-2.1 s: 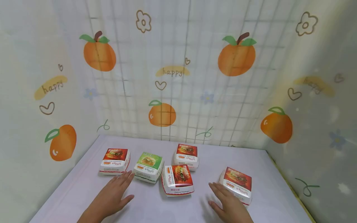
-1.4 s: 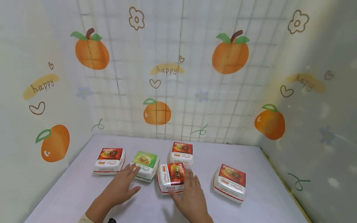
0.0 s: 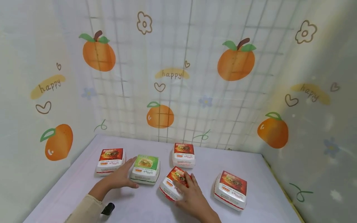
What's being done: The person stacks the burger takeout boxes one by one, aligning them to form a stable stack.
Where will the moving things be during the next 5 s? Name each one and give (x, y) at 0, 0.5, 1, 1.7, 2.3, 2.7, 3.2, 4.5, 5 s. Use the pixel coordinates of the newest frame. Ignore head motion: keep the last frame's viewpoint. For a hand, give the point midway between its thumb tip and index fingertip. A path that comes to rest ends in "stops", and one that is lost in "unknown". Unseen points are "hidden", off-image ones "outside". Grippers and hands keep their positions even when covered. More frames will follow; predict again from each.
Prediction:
red and white burger box: (175, 185) (177, 186) (177, 185) (177, 185) (177, 186) (177, 186) (176, 186) (170, 195) (170, 195)
green and white burger box: (145, 169) (146, 169) (146, 170) (149, 171) (149, 172) (147, 169) (153, 160) (171, 167) (171, 172)
left hand: (152, 168) (155, 167) (156, 167) (156, 169) (156, 168) (155, 165) (158, 157) (175, 162) (176, 168)
right hand: (186, 187) (190, 188) (194, 183) (196, 184) (197, 183) (196, 183) (197, 184) (196, 172) (194, 176)

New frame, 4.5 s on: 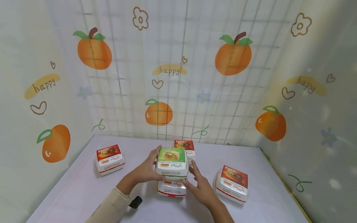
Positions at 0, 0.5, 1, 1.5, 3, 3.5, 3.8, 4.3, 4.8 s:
green and white burger box: (172, 163) (172, 168) (172, 170) stops
left hand: (176, 158) (177, 164) (177, 166) (177, 164) (169, 163) (140, 160) (126, 154) (116, 156) (118, 157)
right hand: (197, 167) (196, 171) (195, 173) (198, 174) (198, 176) (199, 170) (197, 165) (194, 166) unknown

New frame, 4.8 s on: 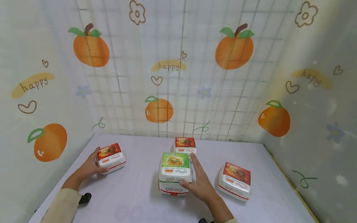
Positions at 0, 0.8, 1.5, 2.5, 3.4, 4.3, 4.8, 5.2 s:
red and white burger box: (111, 157) (111, 155) (120, 151) (132, 140) (146, 142) (167, 148) (172, 149) (176, 151)
left hand: (119, 156) (118, 153) (127, 149) (138, 140) (151, 139) (171, 143) (177, 143) (179, 145)

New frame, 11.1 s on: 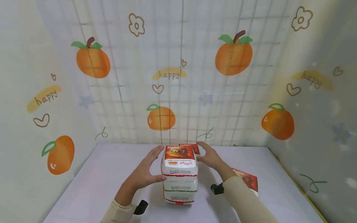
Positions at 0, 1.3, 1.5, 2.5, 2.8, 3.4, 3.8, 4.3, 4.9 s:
red and white burger box: (193, 150) (190, 146) (189, 146) (191, 146) (196, 142) (202, 134) (201, 132) (195, 124) (188, 126)
left hand: (178, 159) (179, 160) (178, 159) (176, 158) (177, 159) (177, 155) (176, 151) (174, 145) (177, 142)
right hand: (207, 148) (200, 152) (199, 151) (206, 146) (211, 143) (219, 134) (219, 131) (213, 124) (207, 125)

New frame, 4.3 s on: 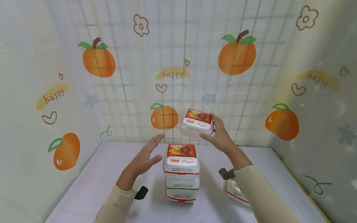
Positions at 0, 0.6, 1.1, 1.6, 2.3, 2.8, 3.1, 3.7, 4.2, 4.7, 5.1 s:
red and white burger box: (197, 123) (190, 125) (186, 128) (183, 131) (182, 136) (181, 138) (181, 140) (182, 142) (182, 144) stops
left hand: (176, 143) (180, 141) (178, 134) (179, 133) (179, 136) (178, 137) (178, 139) (178, 144) (178, 146) unknown
right hand: (215, 123) (209, 124) (205, 126) (203, 128) (201, 134) (202, 138) (203, 139) (204, 143) stops

